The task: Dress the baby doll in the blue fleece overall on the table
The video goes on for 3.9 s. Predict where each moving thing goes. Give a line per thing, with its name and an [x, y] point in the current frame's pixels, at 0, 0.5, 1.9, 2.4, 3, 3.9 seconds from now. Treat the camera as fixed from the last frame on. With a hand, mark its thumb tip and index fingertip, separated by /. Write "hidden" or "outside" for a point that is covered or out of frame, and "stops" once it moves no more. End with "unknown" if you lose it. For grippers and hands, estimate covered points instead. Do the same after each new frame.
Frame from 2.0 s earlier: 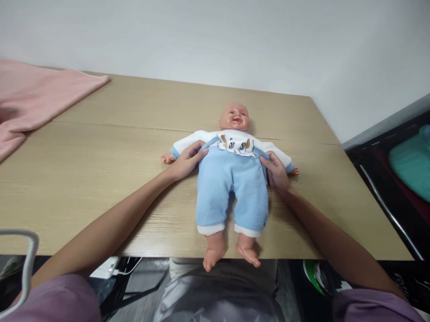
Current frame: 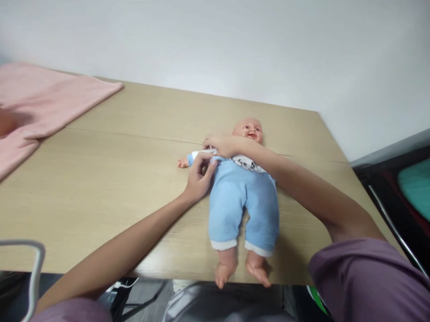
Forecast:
left hand: [216, 160]/[215, 161] [215, 171]/[215, 166] unknown
right hand: [210, 157]/[205, 153] [222, 151]/[217, 142] [228, 154]/[242, 150] [238, 147]/[249, 146] [241, 146]/[252, 146] [277, 177]/[279, 163]

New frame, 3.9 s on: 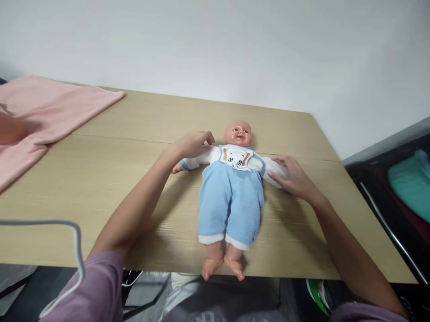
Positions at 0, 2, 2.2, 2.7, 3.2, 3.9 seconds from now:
left hand: [214, 148]/[214, 145] [258, 160]/[254, 158] [257, 157]/[254, 153] [250, 152]/[251, 146] [243, 151]/[248, 145] [247, 152]/[250, 148]
right hand: [270, 176]/[272, 163] [269, 164]/[266, 166] [266, 157]/[265, 163] unknown

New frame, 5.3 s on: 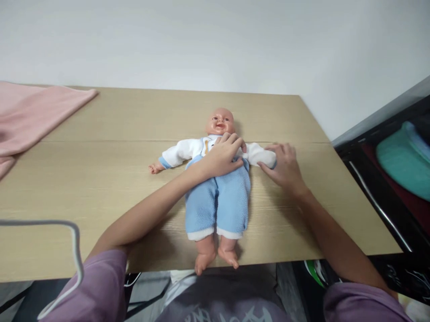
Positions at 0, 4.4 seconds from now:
baby doll in white top: [219, 174] [198, 156]
blue fleece overall: [218, 191] [197, 176]
left hand: [240, 159]/[244, 152] [197, 104]/[205, 110]
right hand: [259, 164]/[264, 151] [225, 163]/[216, 159]

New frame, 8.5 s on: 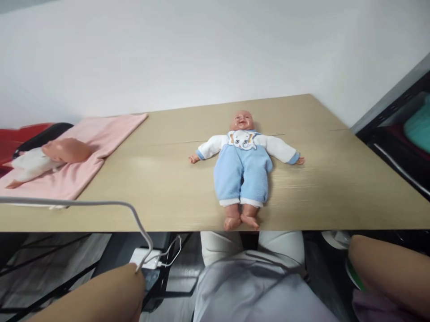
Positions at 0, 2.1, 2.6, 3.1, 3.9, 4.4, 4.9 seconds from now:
baby doll in white top: [243, 157] [243, 157] [239, 156] [239, 157] [258, 198] [266, 317] [244, 296]
blue fleece overall: [242, 168] [242, 168] [242, 168] [238, 169] [267, 230] [333, 295] [287, 274]

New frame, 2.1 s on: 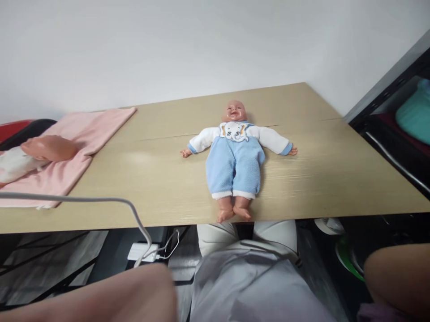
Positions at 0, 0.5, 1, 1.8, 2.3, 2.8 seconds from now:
baby doll in white top: [234, 149] [233, 149] [234, 150] [252, 191] [257, 305] [239, 284]
blue fleece overall: [234, 161] [234, 161] [232, 162] [259, 222] [321, 282] [280, 262]

